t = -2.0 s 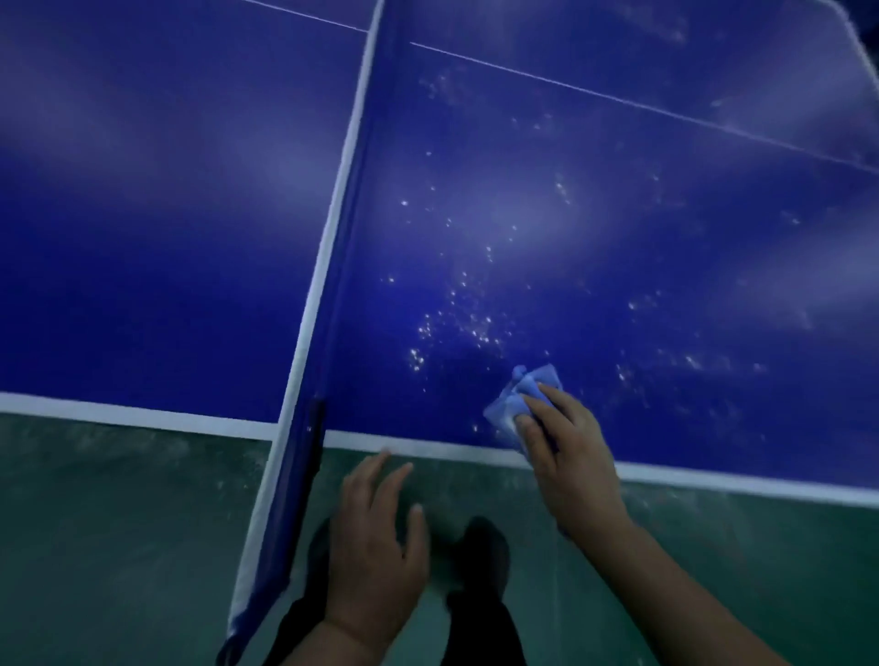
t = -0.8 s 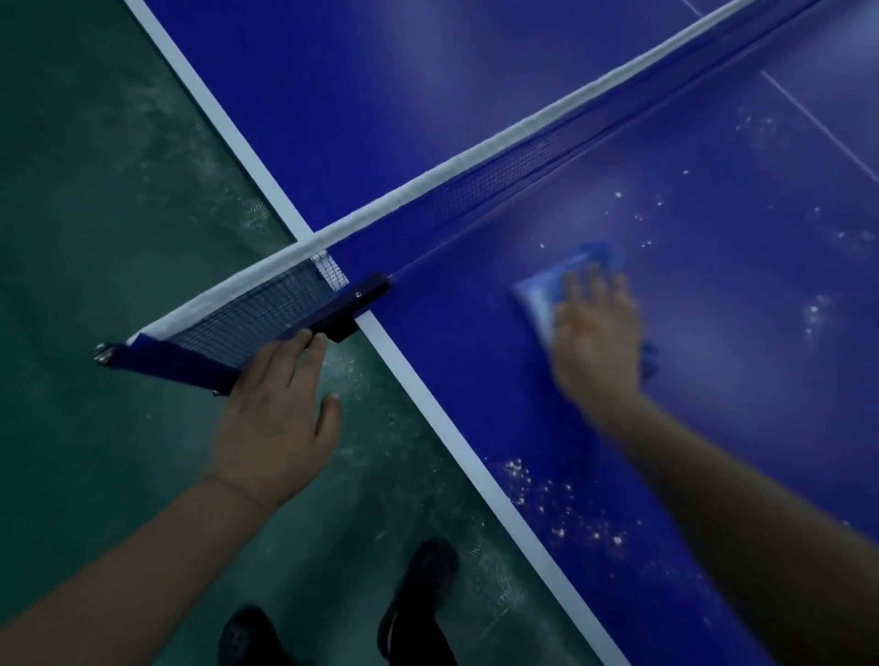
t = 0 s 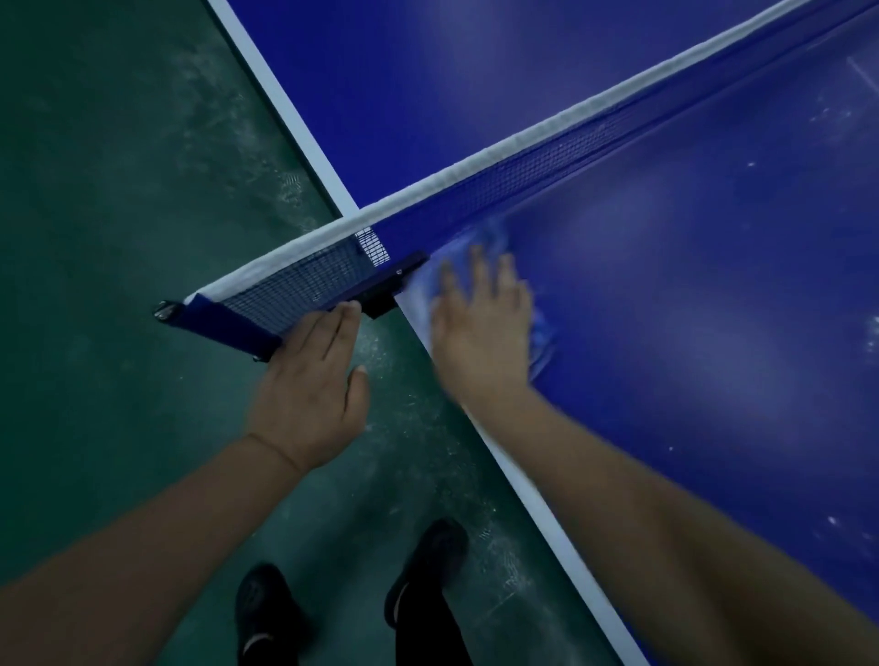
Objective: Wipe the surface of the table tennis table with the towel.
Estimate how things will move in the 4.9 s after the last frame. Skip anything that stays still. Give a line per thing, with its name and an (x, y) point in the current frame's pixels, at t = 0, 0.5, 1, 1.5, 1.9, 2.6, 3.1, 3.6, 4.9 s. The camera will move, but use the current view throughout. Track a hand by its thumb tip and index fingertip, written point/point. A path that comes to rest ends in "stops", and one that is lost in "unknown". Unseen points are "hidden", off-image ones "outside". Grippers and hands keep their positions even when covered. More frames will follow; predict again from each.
blue towel: (479, 302) (467, 308) (500, 346) (543, 418) (701, 396) (581, 475) (647, 556) (644, 363) outside
left hand: (357, 365)/(341, 315) (358, 365)/(343, 314) (357, 365)/(343, 310) (478, 324)/(480, 283) (533, 354)/(553, 307) (529, 347)/(548, 309) (528, 350)/(548, 313) (530, 351)/(551, 321) (530, 354)/(546, 324)
right hand: (451, 301)/(457, 257) (424, 310)/(437, 269) (467, 363)/(454, 325) (502, 439)/(492, 394) (669, 378)/(693, 343) (553, 454)/(593, 433) (614, 532)/(659, 514) (609, 343)/(641, 320) (752, 644)/(805, 657)

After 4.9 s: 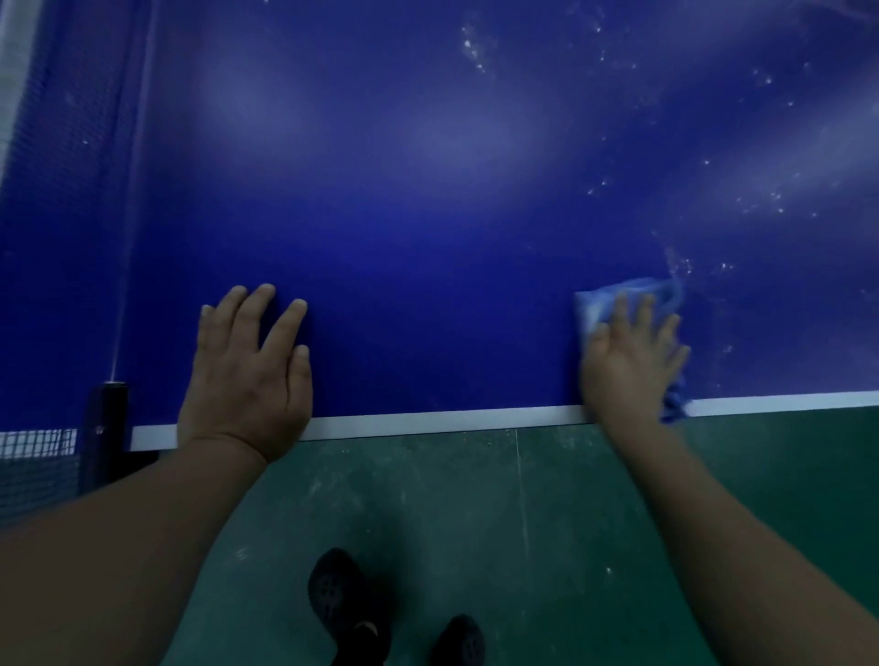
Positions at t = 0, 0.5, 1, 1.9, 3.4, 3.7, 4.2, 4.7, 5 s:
blue towel: (632, 336) (652, 288) (608, 315) (280, 209) (271, 76) (340, 36) outside (376, 30) (394, 194)
left hand: (298, 346)/(285, 304) (298, 344)/(283, 306) (298, 346)/(281, 308) (256, 274)/(217, 244) (252, 271)/(227, 255) (252, 268)/(226, 255) (244, 270)/(218, 258) stops
right hand: (608, 325)/(631, 296) (630, 275)/(653, 252) (584, 306)/(594, 277) (267, 251)/(227, 228) (261, 108)/(226, 96) (316, 64)/(294, 53) (233, 1)/outside (354, 42)/(332, 19) (387, 235)/(345, 218)

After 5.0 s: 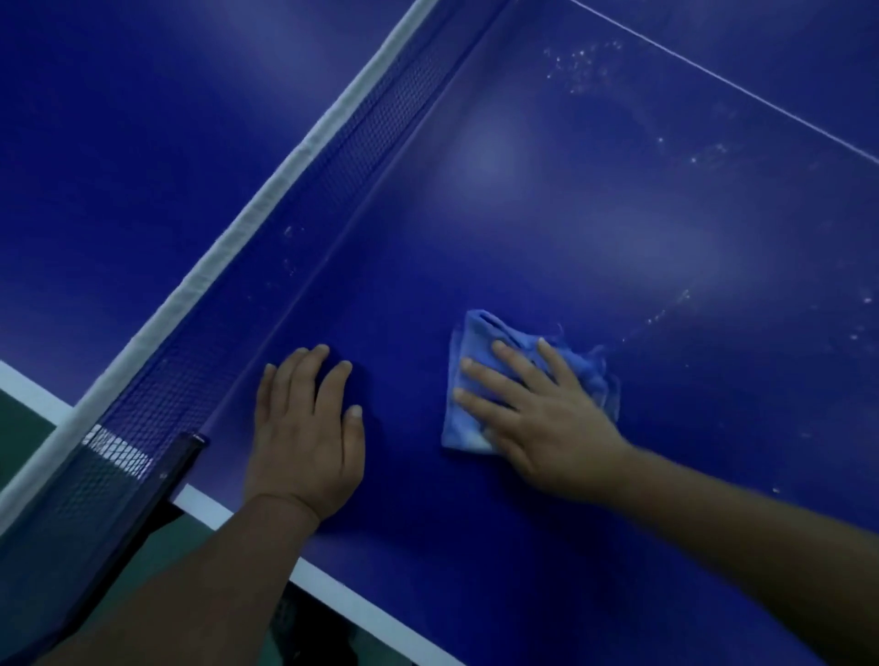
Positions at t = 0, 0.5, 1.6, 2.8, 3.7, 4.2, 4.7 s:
blue towel: (519, 387) (592, 311) (577, 163) (717, 111) (725, 130) (835, 185) (772, 125)
left hand: (349, 402)/(335, 368) (363, 377)/(344, 352) (475, 219)/(461, 186) (473, 220)/(460, 202) (476, 220)/(459, 205) (482, 214)/(461, 198) (481, 213)/(460, 196)
right hand: (490, 422)/(461, 383) (563, 329)/(538, 299) (546, 180)/(532, 152) (694, 100)/(705, 75) (695, 117)/(723, 90) (816, 155)/(842, 143) (744, 109)/(754, 84)

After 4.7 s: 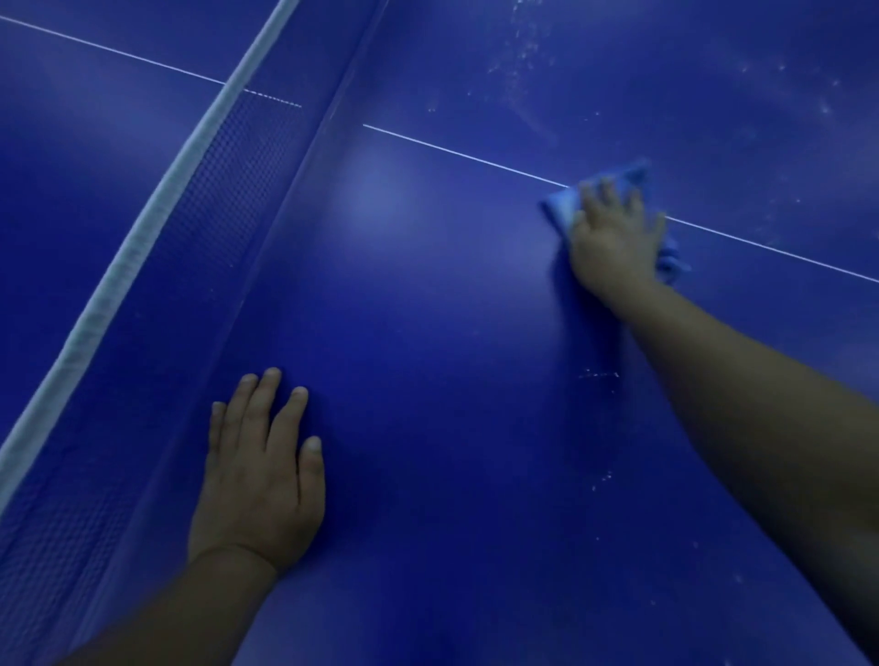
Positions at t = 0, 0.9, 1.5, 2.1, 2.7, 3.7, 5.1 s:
blue towel: (613, 224) (534, 414) (705, 258) (646, 341) (510, 640) outside outside
left hand: (311, 437)/(293, 395) (310, 437)/(294, 395) (314, 438)/(297, 394) (314, 439)/(295, 393) (295, 545)/(279, 458) outside outside
right hand: (581, 215)/(584, 184) (533, 452)/(491, 429) (682, 243)/(684, 217) (619, 344)/(607, 305) outside/(436, 655) outside outside/(609, 646)

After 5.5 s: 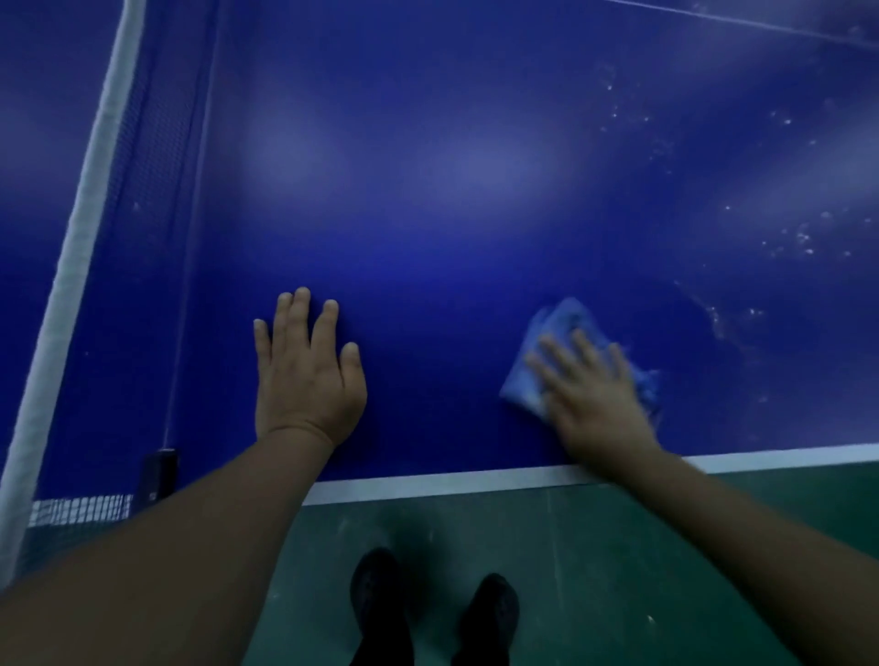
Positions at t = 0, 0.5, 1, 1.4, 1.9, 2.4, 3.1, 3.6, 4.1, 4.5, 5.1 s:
blue towel: (574, 373) (511, 302) (520, 391) (484, 392) (461, 284) (547, 59) (552, 28) (699, 40) (742, 51) (625, 160) (652, 157)
left hand: (348, 343)/(324, 302) (300, 437)/(269, 389) (299, 439)/(266, 391) (301, 440)/(266, 389) (318, 408)/(281, 384) (456, 203)/(426, 186) (509, 160)/(478, 146) (510, 156)/(476, 146) (512, 152)/(478, 144) (512, 148)/(478, 139) (495, 282)/(457, 259)
right hand: (544, 395)/(526, 356) (484, 325)/(462, 296) (495, 428)/(465, 398) (453, 421)/(436, 384) (432, 313)/(411, 291) (528, 68)/(518, 48) (529, 27)/outside (680, 18)/(691, 10) (723, 33)/(733, 25) (620, 182)/(587, 176) (633, 171)/(605, 159)

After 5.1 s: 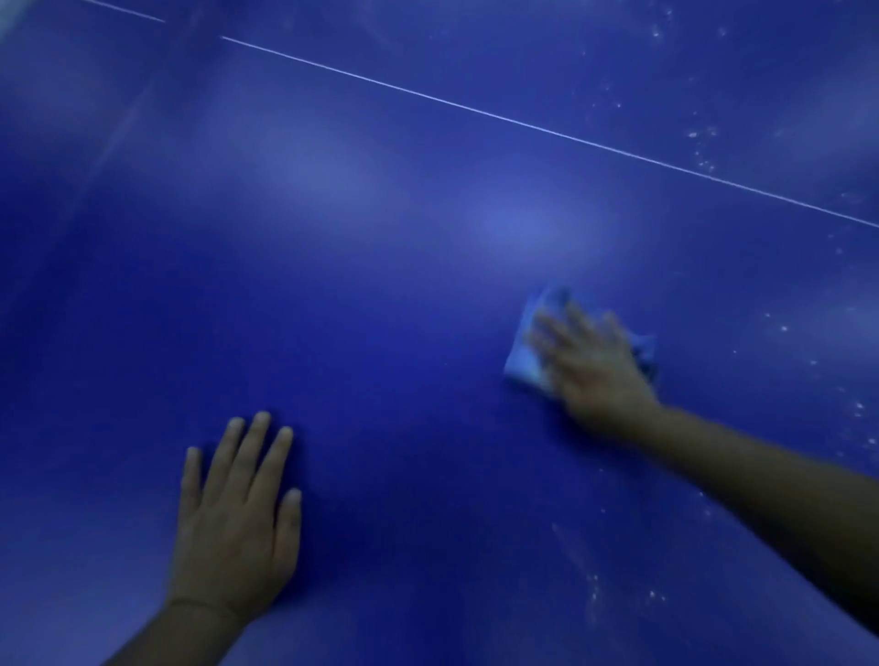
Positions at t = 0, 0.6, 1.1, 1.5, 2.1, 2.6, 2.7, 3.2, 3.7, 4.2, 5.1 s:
blue towel: (574, 350) (517, 438) (533, 490) (591, 397) (518, 639) (496, 568) outside outside outside outside (755, 631)
left hand: (293, 490)/(280, 435) (286, 496)/(277, 439) (288, 497)/(278, 440) (284, 497)/(272, 437) outside/(236, 584) outside/(242, 582) outside/(241, 582) outside/(236, 583) outside/(238, 584) outside/(239, 586) outside/(382, 630)
right hand: (545, 364)/(524, 334) (522, 480)/(480, 458) (517, 533)/(478, 501) (558, 404)/(550, 366) (475, 657)/(466, 592) (458, 588)/(448, 528) outside outside/(393, 630) outside/(480, 622) outside/(590, 642) (713, 604)/(735, 564)

